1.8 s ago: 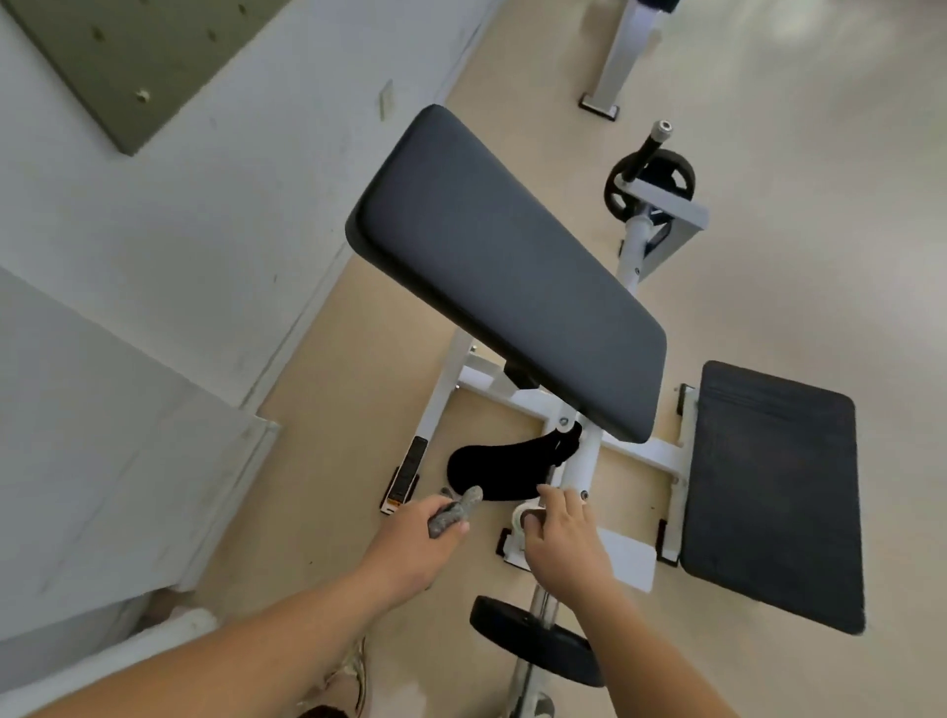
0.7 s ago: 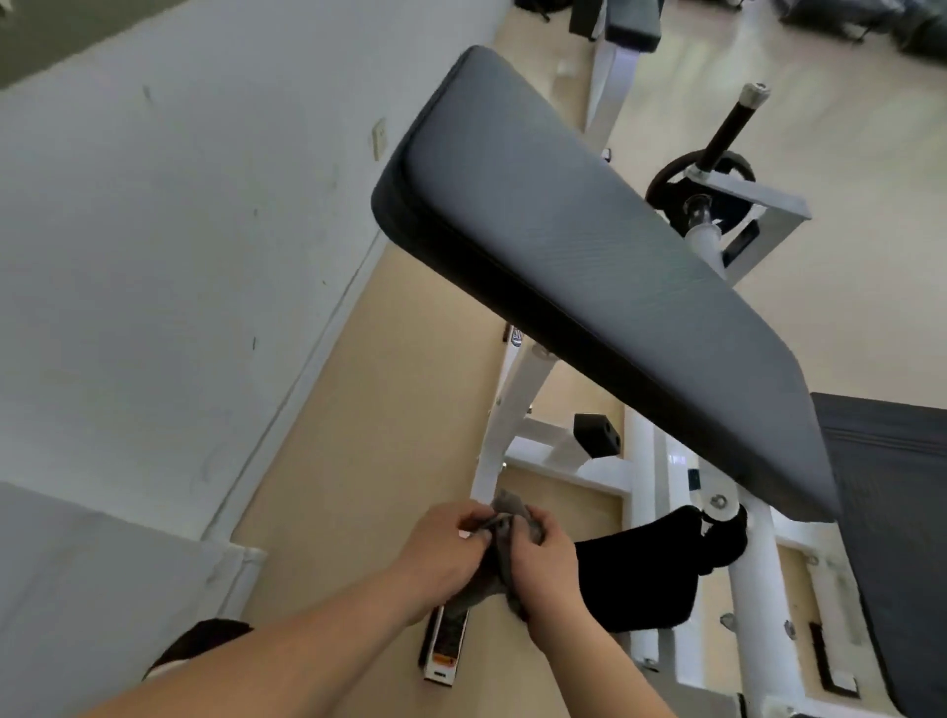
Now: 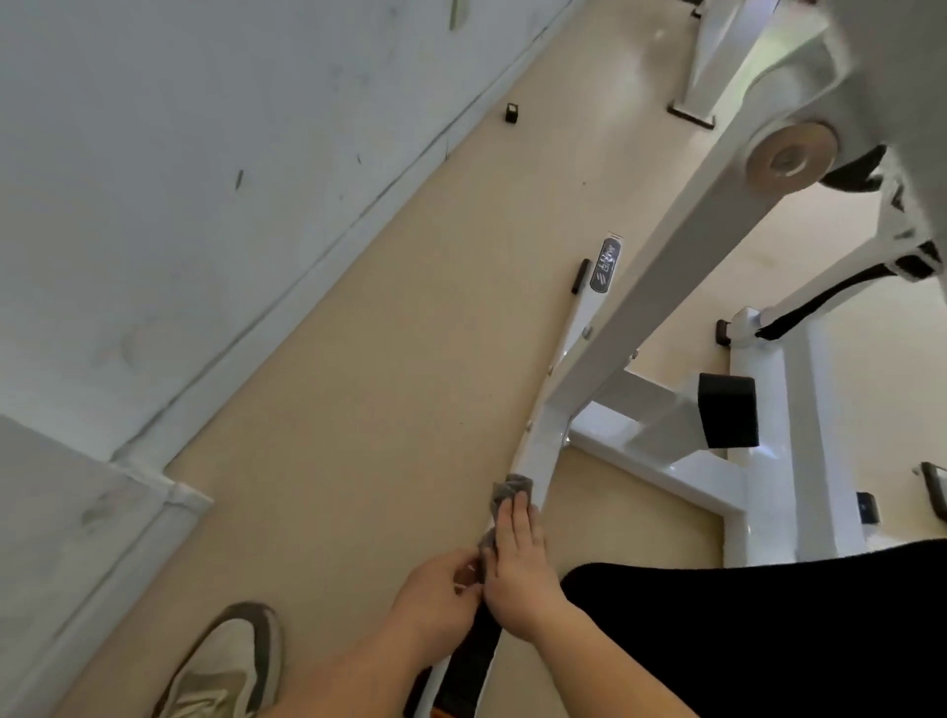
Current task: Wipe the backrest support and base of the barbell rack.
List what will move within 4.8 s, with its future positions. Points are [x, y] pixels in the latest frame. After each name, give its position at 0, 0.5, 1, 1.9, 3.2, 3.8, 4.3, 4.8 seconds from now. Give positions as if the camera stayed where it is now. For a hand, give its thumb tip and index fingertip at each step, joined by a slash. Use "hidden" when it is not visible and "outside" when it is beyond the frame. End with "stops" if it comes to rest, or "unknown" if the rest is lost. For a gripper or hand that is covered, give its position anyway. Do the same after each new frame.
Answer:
gray cleaning cloth: [506, 506] [513, 485] [532, 457] [523, 478] [497, 497] [484, 511] [522, 446] [518, 451]
left hand: [474, 590]/[495, 563] [477, 614]/[483, 576] [480, 612]/[486, 584] [450, 532]/[453, 487] [465, 510]/[473, 488] [483, 492]/[484, 459] [522, 447]/[518, 422] [515, 449]/[515, 431]
right hand: [487, 537]/[511, 497] [498, 519]/[518, 467] [507, 481]/[536, 445] [495, 502]/[531, 462] [489, 517]/[482, 504] [530, 467]/[535, 432] [528, 480]/[533, 430] [528, 482]/[533, 432]

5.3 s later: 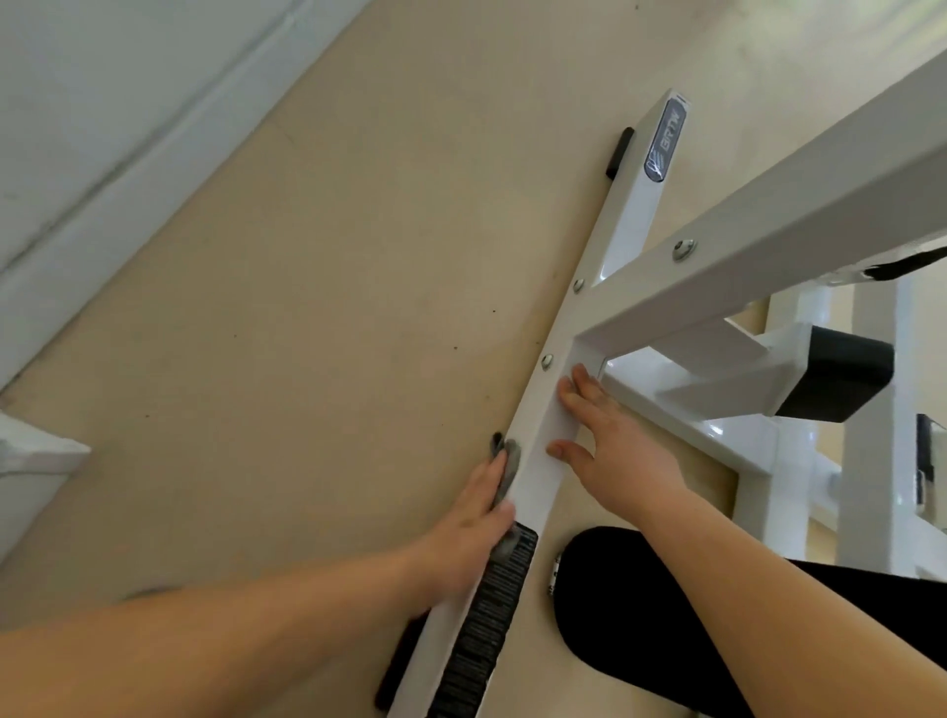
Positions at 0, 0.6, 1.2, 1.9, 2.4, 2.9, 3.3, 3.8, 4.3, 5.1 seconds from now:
gray cleaning cloth: [506, 491] [460, 585] [442, 654] [614, 542] [591, 455] [576, 424] [584, 407] [561, 468] [514, 605] [557, 571]
left hand: [512, 497]/[506, 446] [468, 594]/[461, 532] [453, 666]/[444, 584] [638, 506]/[674, 519] [478, 447]/[463, 401] [474, 459]/[464, 401] [465, 473]/[463, 401] [455, 509]/[448, 447] [449, 598]/[449, 529] [493, 575]/[490, 507]
right hand: [551, 441]/[560, 377] [490, 554]/[519, 472] [521, 531]/[514, 477] [630, 495]/[631, 457] [600, 434]/[605, 405] [548, 432]/[595, 398] [564, 405]/[592, 387] [534, 473]/[575, 450] [471, 617]/[537, 558] [543, 589]/[561, 532]

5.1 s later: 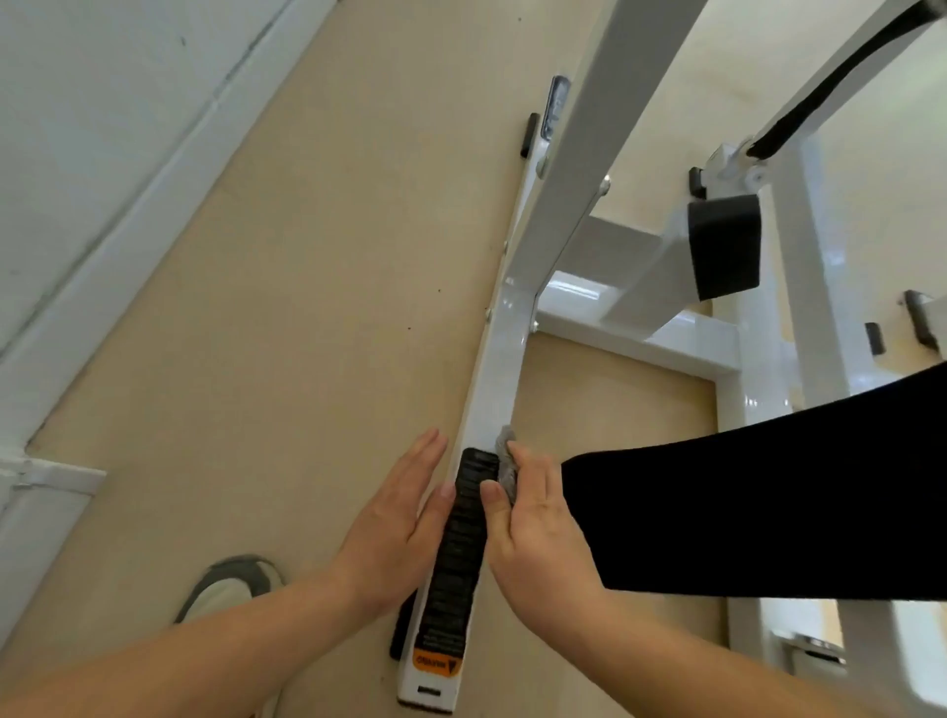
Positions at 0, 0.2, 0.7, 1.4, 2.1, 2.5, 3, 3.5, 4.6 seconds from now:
gray cleaning cloth: [506, 462] [593, 377] [569, 287] [552, 320] [674, 365] [717, 358] [702, 357] [708, 358] [656, 350]
left hand: [451, 479]/[446, 432] [499, 406]/[491, 359] [518, 390]/[540, 340] [518, 394]/[541, 345] [507, 405]/[526, 362] [506, 402]/[531, 355] [506, 403]/[528, 356] [506, 400]/[526, 355] [525, 390]/[526, 337]
right hand: [490, 475]/[508, 433] [573, 382]/[599, 348] [566, 306]/[570, 268] [566, 340]/[563, 305] [691, 327]/[695, 309] [702, 359]/[742, 324] [690, 348]/[725, 314] [690, 355]/[734, 320] [644, 335]/[700, 348]

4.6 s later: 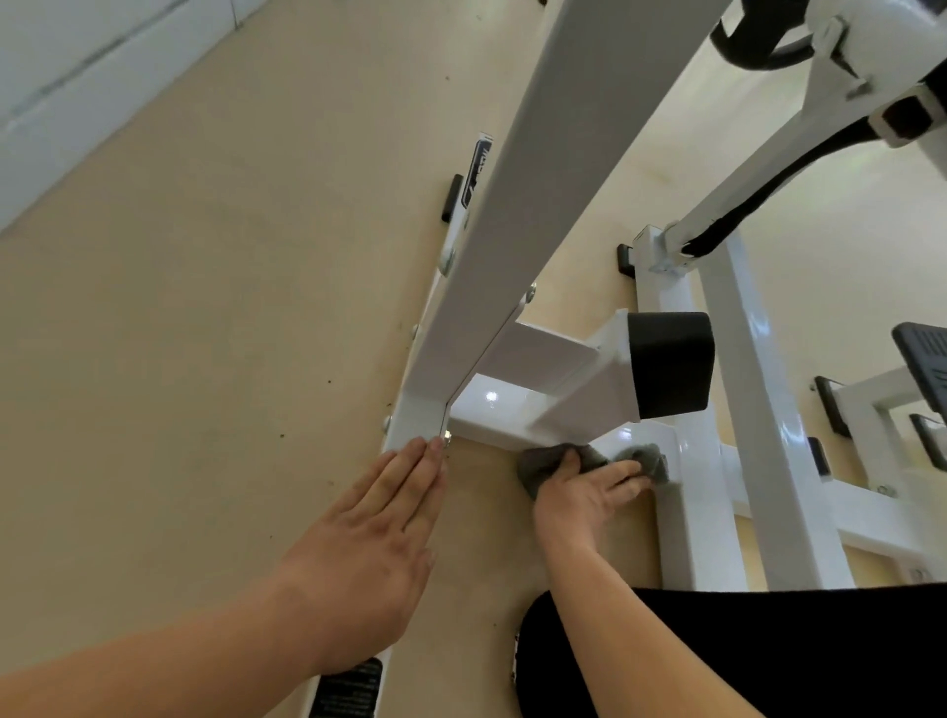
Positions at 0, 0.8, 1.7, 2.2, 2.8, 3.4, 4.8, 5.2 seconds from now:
gray cleaning cloth: [589, 465] [499, 447] [569, 460] [609, 481] [558, 465] [457, 491] [616, 631] [701, 666]
black padded belt: [769, 654] [769, 654] [769, 654] [769, 654] [769, 654] [769, 654] outside outside
left hand: [424, 544]/[429, 466] [427, 537]/[436, 462] [427, 544]/[432, 466] [426, 542]/[431, 467] [427, 544]/[432, 468] [437, 556]/[447, 454] [599, 631]/[620, 580] [676, 659]/[695, 625]
right hand: [576, 449]/[637, 463] [464, 430]/[537, 459] [524, 427]/[624, 455] [580, 453]/[664, 458] [540, 436]/[634, 477] [463, 465]/[469, 436] [726, 669]/[763, 647] outside/[833, 657]

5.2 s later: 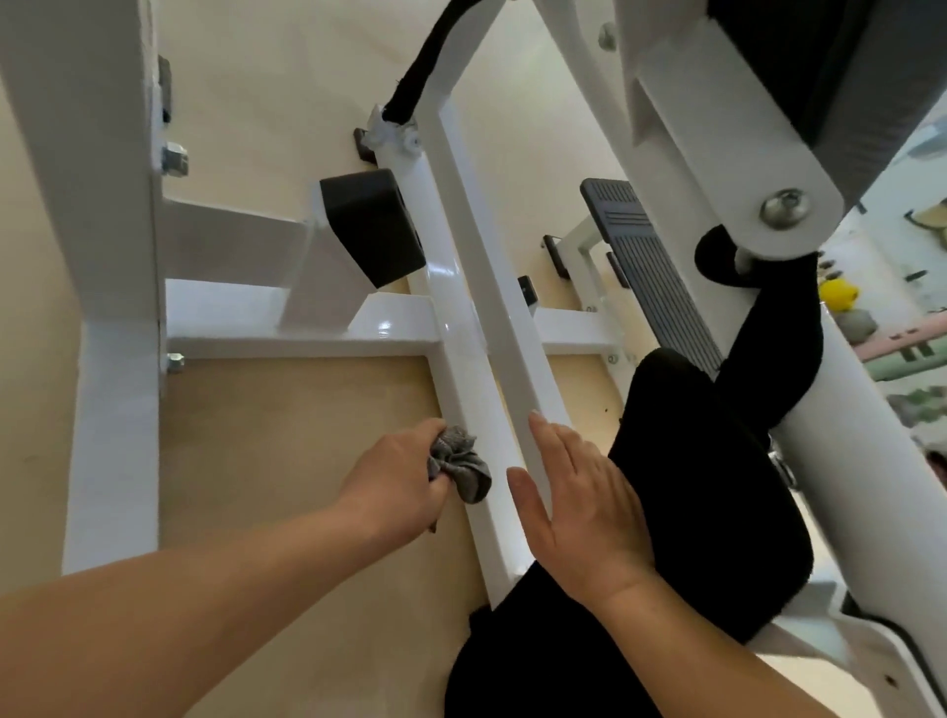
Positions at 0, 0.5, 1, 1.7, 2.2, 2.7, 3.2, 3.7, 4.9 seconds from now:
gray cleaning cloth: [459, 463] [460, 441] [445, 387] [452, 398] [467, 455] [467, 462] [462, 458] [482, 512] [486, 506]
black padded belt: [666, 555] [667, 513] [639, 467] [625, 468] [630, 480] [625, 482] [626, 488] [602, 490] [563, 347]
left hand: [441, 467]/[452, 437] [485, 454]/[458, 415] [472, 409]/[431, 366] [484, 426]/[456, 384] [486, 474]/[463, 428] [490, 492]/[475, 446] [451, 463]/[466, 433] [470, 522]/[501, 485] [495, 512]/[467, 469]
right hand: [512, 466]/[528, 416] [529, 424]/[541, 374] [505, 403]/[527, 357] [506, 396]/[527, 352] [512, 399]/[531, 357] [509, 399]/[530, 359] [501, 395]/[530, 361] [523, 558]/[522, 541] [514, 397]/[529, 365]

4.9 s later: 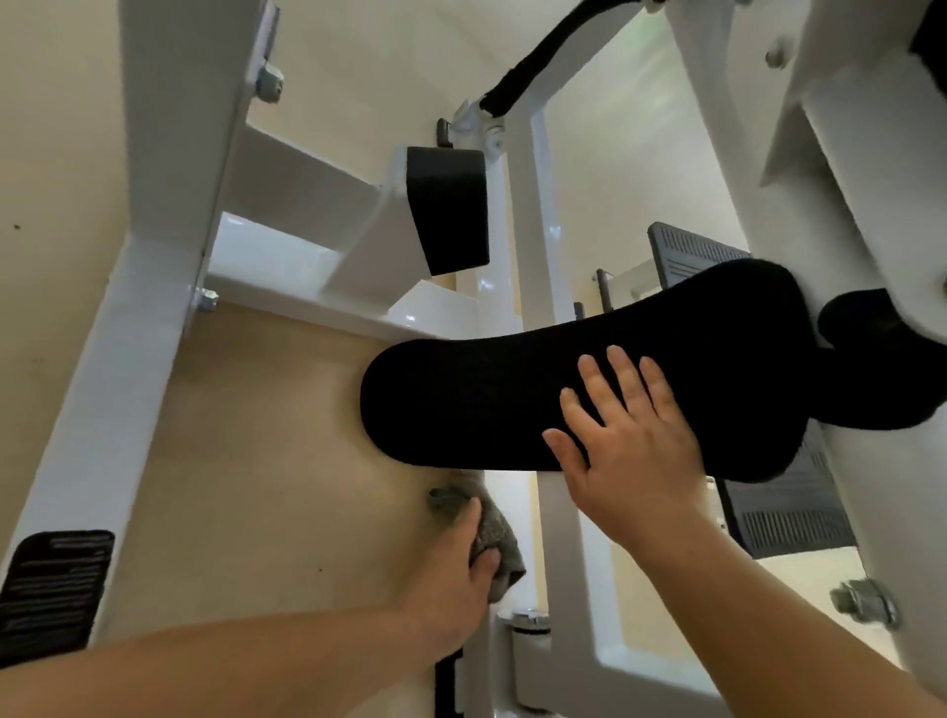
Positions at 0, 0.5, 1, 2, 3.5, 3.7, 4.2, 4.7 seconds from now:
gray cleaning cloth: [485, 533] [485, 584] [499, 599] [567, 529] [496, 545] [548, 560] outside [620, 637]
black padded belt: [614, 385] [615, 381] [611, 387] [600, 402] [620, 448] stops
left hand: [494, 543]/[474, 488] [479, 583]/[431, 564] [483, 602]/[462, 541] [575, 547]/[533, 468] [513, 567]/[515, 502] [561, 564]/[559, 557] outside [692, 703]/[653, 632]
right hand: [550, 425]/[569, 395] [558, 418]/[563, 377] [560, 412]/[567, 379] [575, 436]/[593, 377] [557, 523]/[545, 481] [673, 611]/[640, 568] outside outside

